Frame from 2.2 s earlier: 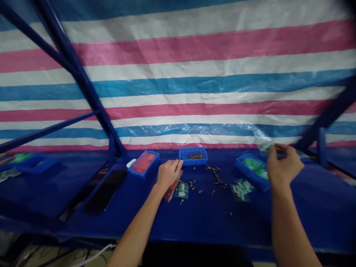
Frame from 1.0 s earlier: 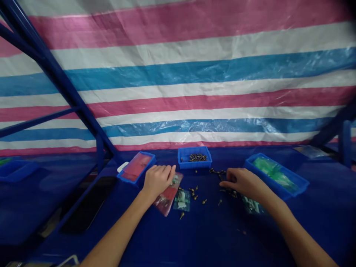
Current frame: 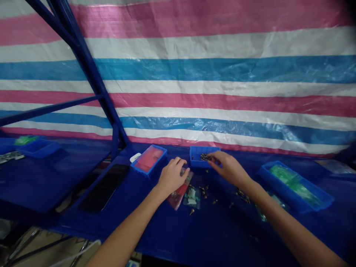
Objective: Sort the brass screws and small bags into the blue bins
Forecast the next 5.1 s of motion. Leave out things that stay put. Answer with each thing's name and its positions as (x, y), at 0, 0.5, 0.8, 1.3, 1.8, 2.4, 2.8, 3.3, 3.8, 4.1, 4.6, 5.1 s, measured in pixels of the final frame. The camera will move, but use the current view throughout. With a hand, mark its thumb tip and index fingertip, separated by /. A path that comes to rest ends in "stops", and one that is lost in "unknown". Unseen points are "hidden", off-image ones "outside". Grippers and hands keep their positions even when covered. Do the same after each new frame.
small green bag of white parts: (184, 174) (181, 171) (187, 172) (194, 185) (199, 183) (200, 176) (201, 176) (201, 175) (200, 176) (236, 156) (294, 169) hidden
left hand: (188, 169)/(187, 165) (188, 177)/(186, 163) (195, 173)/(193, 162) (199, 172)/(200, 161) (198, 177)/(198, 181) (203, 179)/(199, 180) (204, 180)/(202, 179) (201, 177)/(195, 182) (202, 179)/(200, 178) (197, 169)/(196, 162) (194, 169)/(196, 164) (195, 170)/(198, 170)
right hand: (210, 163)/(206, 160) (206, 181)/(203, 182) (202, 182)/(200, 178) (201, 183)/(204, 190) (207, 181)/(203, 181) (205, 176)/(204, 176) (205, 176)/(203, 177) (203, 179)/(203, 181) (203, 178)/(202, 179) (236, 158)/(233, 153) (297, 165)/(296, 164) (283, 153)/(279, 151)

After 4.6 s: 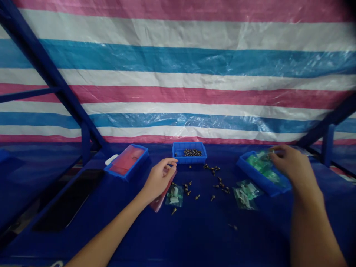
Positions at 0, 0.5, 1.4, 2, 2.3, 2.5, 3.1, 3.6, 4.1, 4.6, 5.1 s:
brass screw: hidden hidden (192, 175) (183, 176) (187, 177) (194, 157) hidden hidden hidden hidden hidden
left hand: (175, 167)/(178, 162) (177, 169)/(180, 168) (186, 179)/(188, 176) (188, 179)/(188, 184) (188, 180)/(189, 180) (183, 175)/(185, 168) (172, 169)/(171, 169) (186, 182)/(183, 177) (183, 175)/(182, 176) (169, 166)/(174, 164) (179, 174)/(180, 175)
right hand: (269, 153)/(269, 152) (257, 144)/(254, 142) (195, 175)/(195, 172) (191, 183)/(183, 171) (192, 180)/(187, 178) (196, 161)/(194, 160) (192, 168)/(188, 169) (187, 178)/(185, 179) (188, 170)/(188, 174) (191, 181)/(184, 178) (190, 179)/(189, 179)

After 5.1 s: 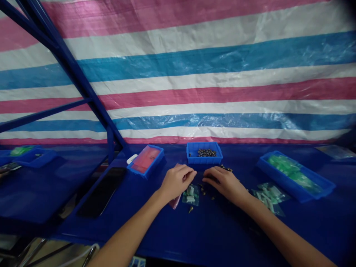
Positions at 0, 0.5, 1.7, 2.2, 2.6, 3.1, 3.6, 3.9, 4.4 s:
brass screw: hidden hidden hidden hidden (202, 189) (201, 177) (202, 175) (215, 150) hidden
left hand: (195, 173)/(195, 174) (202, 181)/(201, 180) (191, 170)/(192, 173) (193, 173)/(195, 175) (195, 175)/(196, 176) (202, 179)/(203, 180) (200, 176)/(203, 174) (193, 172)/(196, 171) (192, 172)/(196, 171)
right hand: (205, 179)/(204, 178) (205, 182)/(201, 180) (210, 181)/(210, 180) (206, 192)/(204, 189) (206, 188)/(204, 190) (205, 179)/(202, 179) (207, 176)/(204, 175) (217, 158)/(214, 151) (202, 182)/(199, 183)

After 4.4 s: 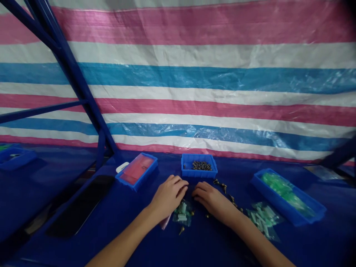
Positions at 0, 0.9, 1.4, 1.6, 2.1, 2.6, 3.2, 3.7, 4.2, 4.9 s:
brass screw: hidden hidden hidden hidden hidden hidden (194, 188) (194, 188) (205, 171) hidden
left hand: (186, 186)/(190, 185) (198, 198)/(196, 197) (195, 193)/(194, 190) (194, 189)/(194, 189) (177, 173)/(180, 173) (179, 176)/(182, 177) (190, 188)/(192, 182) (193, 191)/(195, 188) (189, 187)/(191, 177) (112, 170)/(109, 176)
right hand: (196, 198)/(192, 198) (197, 200)/(189, 188) (199, 194)/(195, 190) (201, 189)/(197, 189) (195, 193)/(184, 189) (190, 202)/(187, 201) (200, 188)/(197, 189) (196, 188)/(193, 191) (206, 175)/(205, 173) (206, 189)/(202, 180)

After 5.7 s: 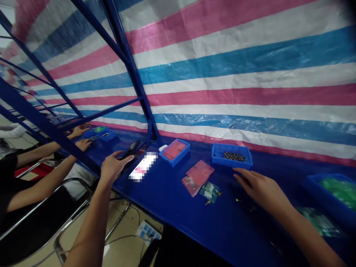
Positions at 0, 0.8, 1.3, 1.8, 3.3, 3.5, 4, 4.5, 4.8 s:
black smartphone: (128, 152) (142, 164) stops
brass screw: (238, 200) (238, 200) (236, 197) (230, 178) hidden hidden hidden hidden hidden
brass screw: hidden hidden hidden hidden hidden hidden (220, 192) (227, 173) (228, 174)
left hand: (133, 157)/(123, 153) (149, 165)/(138, 155) (212, 150)/(213, 151) (234, 180)/(227, 183) (211, 160)/(208, 165) (215, 164)/(211, 169) (219, 167)/(215, 173) (229, 174)/(230, 176) (228, 172)/(226, 179)
right hand: (237, 177)/(233, 170) (235, 179)/(231, 174) (237, 203)/(236, 195) (234, 184)/(230, 182) (221, 194)/(221, 192) (226, 188)/(225, 190) (225, 192)/(222, 191) (230, 176)/(227, 176) (231, 176)/(228, 176)

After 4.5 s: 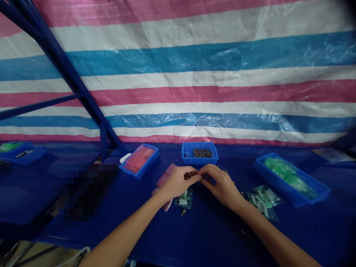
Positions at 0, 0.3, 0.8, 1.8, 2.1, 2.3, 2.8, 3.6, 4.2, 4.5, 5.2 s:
small green bag of white parts: (184, 200) (184, 200) (184, 200) (184, 200) (184, 200) (184, 200) (182, 197) (196, 173) (200, 174) (201, 169) (320, 165)
brass screw: (182, 212) (182, 212) (182, 212) (200, 174) (201, 174) (203, 166) hidden hidden hidden hidden hidden
left hand: (201, 176)/(202, 176) (199, 174)/(198, 181) (189, 164)/(186, 173) (201, 179)/(201, 172) (199, 177)/(201, 174) (198, 176)/(198, 166) (186, 163)/(187, 158) (196, 175)/(192, 178) (201, 175)/(195, 166) (198, 172)/(196, 161) (199, 176)/(202, 170)
right hand: (202, 178)/(199, 178) (202, 178)/(199, 178) (200, 180)/(197, 174) (200, 173)/(202, 178) (200, 174)/(200, 179) (204, 165)/(204, 166) (189, 198)/(189, 184) (204, 173)/(200, 166) (201, 175)/(198, 164) (203, 171)/(204, 171) (319, 164)/(324, 164)

